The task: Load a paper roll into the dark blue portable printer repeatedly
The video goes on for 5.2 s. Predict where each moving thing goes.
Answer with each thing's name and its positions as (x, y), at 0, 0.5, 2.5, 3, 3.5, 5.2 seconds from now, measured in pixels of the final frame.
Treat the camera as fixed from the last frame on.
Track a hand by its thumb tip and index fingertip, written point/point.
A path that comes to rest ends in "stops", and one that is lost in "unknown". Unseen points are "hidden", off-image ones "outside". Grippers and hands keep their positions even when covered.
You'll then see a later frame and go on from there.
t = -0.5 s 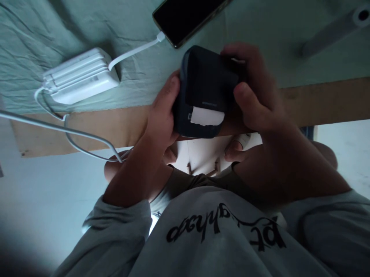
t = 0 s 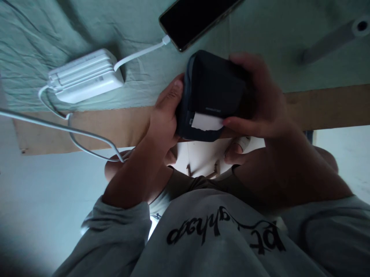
thin paper roll with wide dark core: (207, 122) (213, 98) (273, 58) stops
white paper roll with narrow core: (338, 41) (338, 41) (338, 41) (321, 40) hidden (217, 120)
left hand: (182, 77)/(194, 88) (187, 78)/(198, 85) (196, 94)/(198, 68) (198, 94)/(199, 69) (204, 95)/(203, 66) (208, 118)/(197, 65)
right hand: (224, 126)/(230, 57) (305, 29)/(290, 30) unknown

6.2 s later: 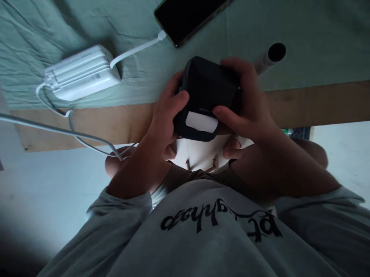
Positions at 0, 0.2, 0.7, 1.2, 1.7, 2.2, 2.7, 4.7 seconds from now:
dark blue portable printer: (206, 99) (207, 97) (209, 91) (207, 96) (207, 98) stops
thin paper roll with wide dark core: (270, 58) (270, 58) (270, 58) (270, 58) (270, 58) (270, 58) (270, 58) (206, 101)
white paper roll with narrow core: (201, 122) (203, 121) (205, 114) (209, 99) (209, 98) (254, 71) (308, 37) (308, 37)
left hand: (186, 87)/(198, 76) (181, 83)/(194, 77) (178, 79)/(193, 70) (189, 87)/(196, 69) (191, 90)/(202, 74) (189, 91)/(196, 76) (188, 89)/(199, 78) (208, 109)/(186, 64)
right hand: (213, 114)/(222, 64) (219, 110)/(221, 66) (220, 117)/(238, 49) (219, 89)/(218, 77) (210, 106)/(211, 81) unknown

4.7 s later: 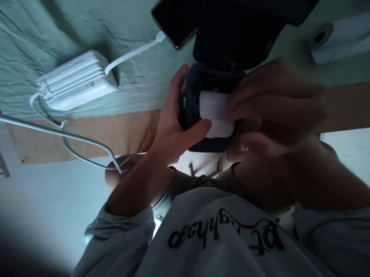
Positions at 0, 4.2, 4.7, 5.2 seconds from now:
dark blue portable printer: (213, 106) (215, 107) (221, 109) (227, 110)
thin paper roll with wide dark core: (216, 112) (342, 45) (298, 59) (298, 61)
left hand: (217, 118)/(190, 66) (195, 99)/(198, 76) unknown
right hand: (238, 151)/(229, 125) (345, 56)/(318, 6) (273, 83)/(301, 41) (256, 131)/(264, 104)

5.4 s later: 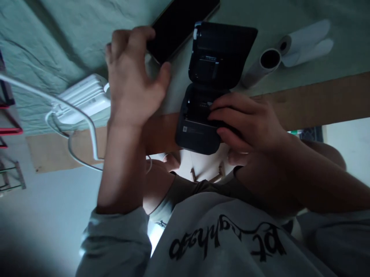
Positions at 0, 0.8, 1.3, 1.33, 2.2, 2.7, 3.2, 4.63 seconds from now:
dark blue portable printer: (202, 115) (202, 117) (202, 115) (202, 115) (202, 116) (189, 120) (191, 122) (193, 120)
white paper roll with narrow core: (305, 41) (305, 41) (305, 41) (305, 41) (305, 41) (305, 41) (305, 41) (294, 83)
black smartphone: (179, 27) (170, 58) (172, 55) (171, 55) (168, 37) stops
left hand: (166, 78)/(157, 37) (177, 84)/(159, 50) (179, 80)/(155, 43) (178, 81)/(154, 41) (178, 100)/(189, 96) (178, 111)/(179, 89) (180, 117)/(180, 91) (182, 113)/(183, 87)
right hand: (218, 133)/(209, 118) (220, 132)/(212, 118) (218, 132)/(211, 118) (218, 132)/(211, 118) (216, 146)/(216, 123) (207, 154)/(204, 127) (301, 52)/(325, 6) (279, 114)/(295, 63)

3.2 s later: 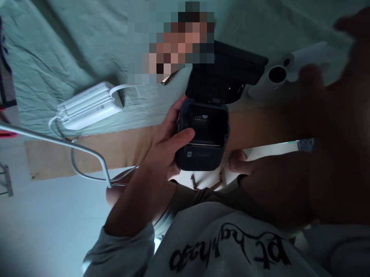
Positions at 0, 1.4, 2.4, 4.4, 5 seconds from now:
dark blue portable printer: (202, 131) (205, 129) (200, 128) (205, 131) (208, 125)
white paper roll with narrow core: (306, 58) (312, 99) (215, 121) (205, 153) (206, 151)
left hand: (193, 126)/(192, 101) (196, 122)/(195, 97) (194, 125)/(188, 93) (201, 132)/(183, 93) (177, 117)/(185, 88)
right hand: (306, 69)/(326, 30) (300, 129)/(311, 81) (214, 129)/(222, 117) (213, 140)/(213, 97) (214, 142)/(218, 94)

